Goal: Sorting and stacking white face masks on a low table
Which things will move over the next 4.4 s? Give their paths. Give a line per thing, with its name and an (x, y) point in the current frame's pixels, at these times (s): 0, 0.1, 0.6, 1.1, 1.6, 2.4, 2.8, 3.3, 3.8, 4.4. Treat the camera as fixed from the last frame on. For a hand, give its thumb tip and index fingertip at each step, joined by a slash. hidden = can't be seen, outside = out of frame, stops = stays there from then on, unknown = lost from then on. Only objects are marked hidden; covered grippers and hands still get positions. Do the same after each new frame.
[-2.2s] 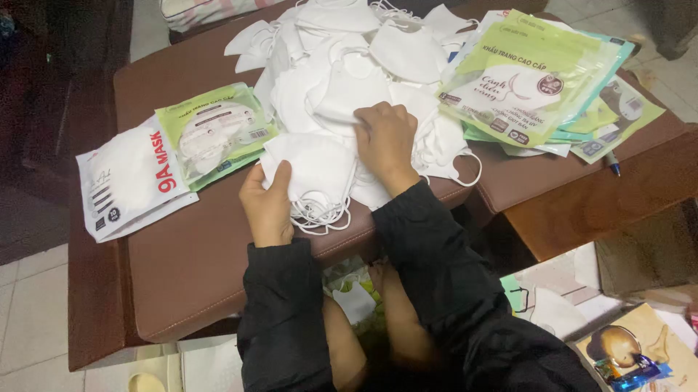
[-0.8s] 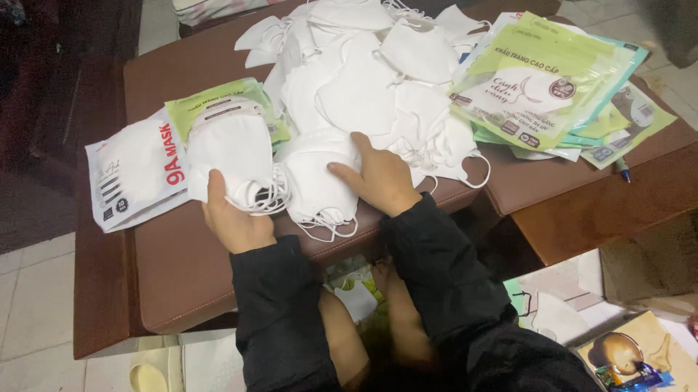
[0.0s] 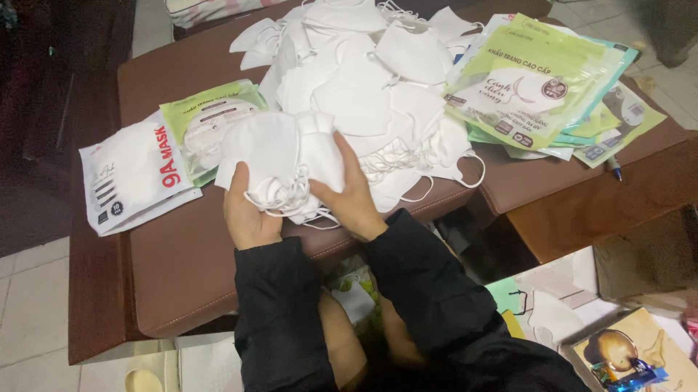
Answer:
stack of white face masks: (262, 156) (256, 154) (245, 160) (242, 158) (217, 166) (308, 176) (302, 170) (288, 167) (308, 177) (300, 176)
bunch of white face masks: (322, 161) (324, 157) (375, 100) (386, 85) stops
white face mask: hidden hidden hidden hidden hidden hidden (384, 121) (372, 121) (312, 173) hidden
white face mask: hidden hidden hidden hidden hidden hidden hidden hidden (389, 117) (372, 136)
left hand: (245, 162)/(246, 153) (236, 162)/(234, 153) (227, 168)/(204, 159) (233, 172)/(222, 162) (210, 182)/(201, 173) (300, 164)/(291, 155) (284, 169)/(255, 143) (273, 165)/(273, 157) (290, 162)/(287, 160) (283, 161)/(279, 161)
right hand: (307, 182)/(338, 132) (316, 178)/(346, 126) (381, 110)/(431, 70) (312, 162)/(301, 127) (295, 147)/(291, 148) (327, 146)/(326, 129) (397, 134)/(433, 89) (411, 104)/(410, 98) (347, 143)/(350, 128) (388, 132)/(398, 120)

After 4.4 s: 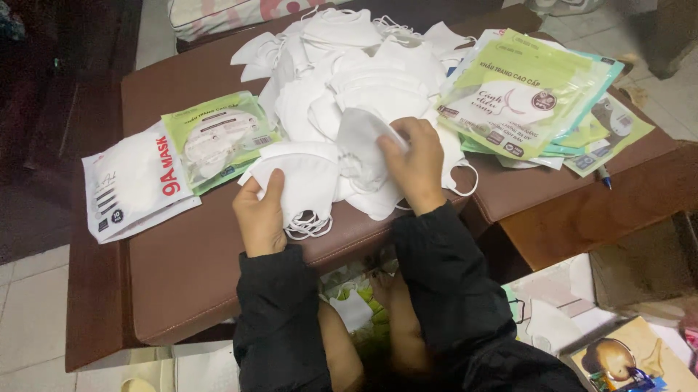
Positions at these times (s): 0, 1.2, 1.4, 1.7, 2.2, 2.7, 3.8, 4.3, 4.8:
stack of white face masks: (297, 183) (307, 187) (293, 192) (300, 187) (312, 180) (320, 170) (312, 163) stops
white face mask: (368, 145) (312, 187) (330, 154) (319, 183) (317, 180) hidden hidden hidden hidden
white face mask: hidden hidden hidden hidden (383, 110) (382, 115) (317, 155) hidden hidden
left hand: (280, 169)/(277, 168) (292, 167)/(295, 167) (280, 164)/(286, 165) (280, 166)/(286, 166) (288, 161)/(288, 161) (305, 150)/(302, 151) (274, 155)/(277, 146) (262, 156)/(268, 147) (305, 167)/(264, 142)
right hand: (383, 140)/(393, 129) (319, 165)/(334, 162) (361, 135)/(371, 134) (334, 158)/(345, 148) (361, 127)/(363, 127) (399, 119)/(420, 94) (355, 128)/(350, 113) (362, 126)/(358, 116) (331, 144)/(344, 117)

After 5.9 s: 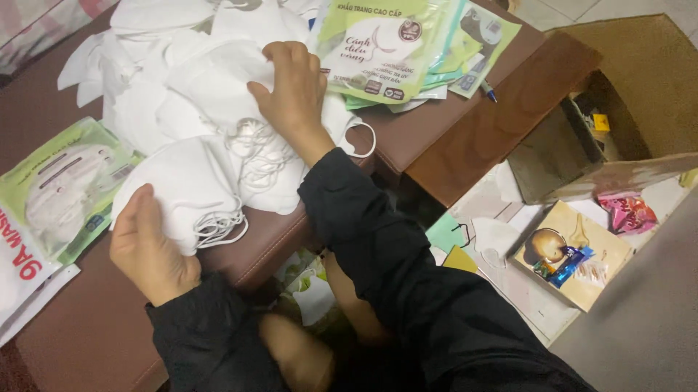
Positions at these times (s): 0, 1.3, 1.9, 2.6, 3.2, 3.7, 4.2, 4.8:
stack of white face masks: (183, 194) (162, 187) (167, 195) (168, 187) (177, 193) (183, 181) (197, 168) (180, 175)
white face mask: (234, 82) (159, 179) (164, 187) hidden hidden hidden hidden hidden
white face mask: hidden hidden hidden (222, 78) (200, 74) (180, 166) hidden hidden
left hand: (150, 198)/(143, 188) (110, 208)/(119, 187) (95, 207)/(120, 183) (138, 203)/(119, 191) (152, 201)/(143, 187) (148, 178)/(151, 173) (168, 167)/(170, 161) (136, 181)/(132, 167)
right hand: (252, 85)/(266, 56) (195, 144)/(186, 124) (193, 138)/(183, 128) (242, 96)/(262, 28) (241, 66)/(246, 57) (208, 129)/(205, 113) (253, 81)/(275, 29) (269, 58)/(264, 46)

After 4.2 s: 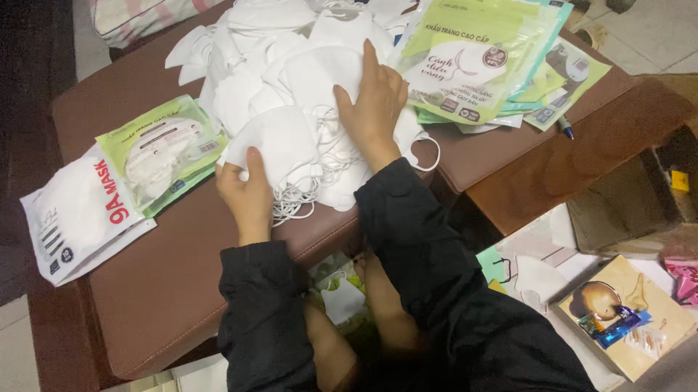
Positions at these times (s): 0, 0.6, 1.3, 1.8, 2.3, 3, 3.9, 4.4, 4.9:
stack of white face masks: (273, 156) (259, 159) (254, 162) (248, 165) (248, 168) (257, 161) (253, 164) (250, 165) (256, 170)
white face mask: (322, 78) (323, 78) (256, 151) hidden hidden hidden hidden hidden hidden
white face mask: hidden hidden (328, 81) (321, 83) (308, 96) (263, 146) hidden hidden hidden
white face mask: hidden hidden hidden hidden hidden (304, 70) (304, 70) (304, 70) (252, 129)
left hand: (250, 151)/(252, 145) (224, 158)/(222, 145) (232, 152)/(224, 147) (215, 172)/(149, 162) (217, 169)/(157, 165) (226, 166)/(168, 162) (224, 168)/(194, 147) (230, 175)/(235, 161) (206, 159)/(216, 143)
right hand: (338, 86)/(369, 42) (364, 68)/(361, 57) (287, 114)/(287, 102) (346, 82)/(365, 48) (347, 78)/(360, 65) (300, 109)/(307, 104) (311, 86)/(320, 76) (338, 76)/(342, 62) (292, 132)/(294, 118)

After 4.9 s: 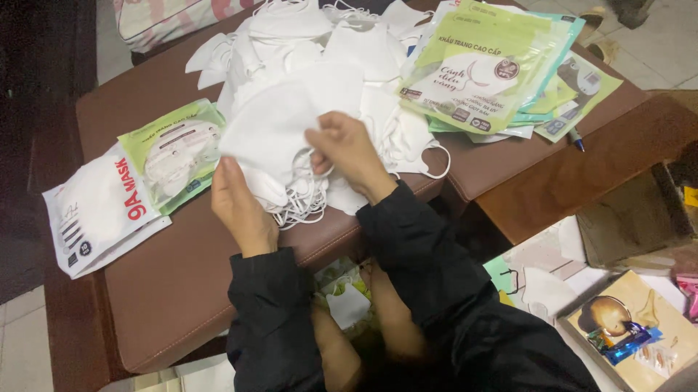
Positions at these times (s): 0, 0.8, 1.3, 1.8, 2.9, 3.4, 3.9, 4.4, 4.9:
stack of white face masks: (273, 172) (266, 163) (266, 169) (253, 166) (211, 165) (243, 178) (263, 183) (212, 170) (204, 174)
bunch of white face masks: hidden hidden hidden (302, 165) (302, 165) (296, 168) (289, 171) (281, 175) (262, 199)
white face mask: (270, 133) (266, 154) hidden hidden hidden hidden hidden hidden hidden
white face mask: (333, 87) (315, 86) (290, 108) (251, 158) hidden hidden hidden hidden hidden
white face mask: hidden (363, 52) (363, 52) (363, 52) (361, 48) (290, 160) (265, 175) (208, 167) hidden
left hand: (226, 160)/(235, 146) (243, 174)/(249, 163) (230, 162)/(236, 152) (224, 166)/(215, 158) (199, 182)/(190, 170) (227, 174)/(192, 160) (232, 174)/(230, 168) (176, 191)/(179, 187) (167, 198)/(165, 192)
right hand: (308, 137)/(310, 124) (345, 88)/(350, 65) (332, 103)/(339, 95) (332, 109)/(334, 102) (386, 97)/(369, 56) (320, 122)/(315, 100) (293, 124)/(290, 104) (280, 188)/(298, 121) (258, 226)/(264, 157)

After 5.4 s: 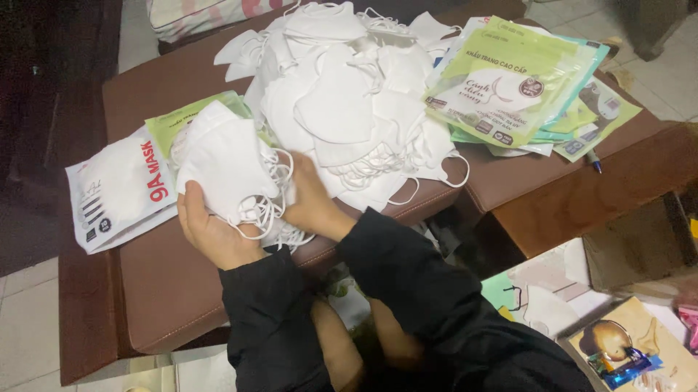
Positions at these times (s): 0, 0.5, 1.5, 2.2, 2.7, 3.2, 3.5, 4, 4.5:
stack of white face masks: (226, 163) (245, 165) (298, 167) (300, 168) (312, 167) (295, 171) (272, 166) (263, 175) (270, 181)
bunch of white face masks: (281, 191) (359, 94) (365, 91) stops
white face mask: hidden hidden hidden (371, 79) (376, 73) (292, 150) (270, 160) (263, 171) hidden
left hand: (191, 186)/(186, 180) (210, 178)/(206, 178) (271, 158)/(264, 157) (284, 155)/(278, 145) (291, 154)/(282, 152) (244, 148)/(262, 135) (256, 158)/(227, 152) (240, 175)/(236, 163) (241, 166)/(250, 160)
right hand: (287, 193)/(296, 132) (373, 99)/(399, 59) (324, 147)/(330, 129) (397, 89)/(411, 72) (394, 90)/(402, 78) (324, 153)/(331, 142) (327, 159)/(339, 150) (349, 157)/(353, 151) (360, 133)/(359, 132)

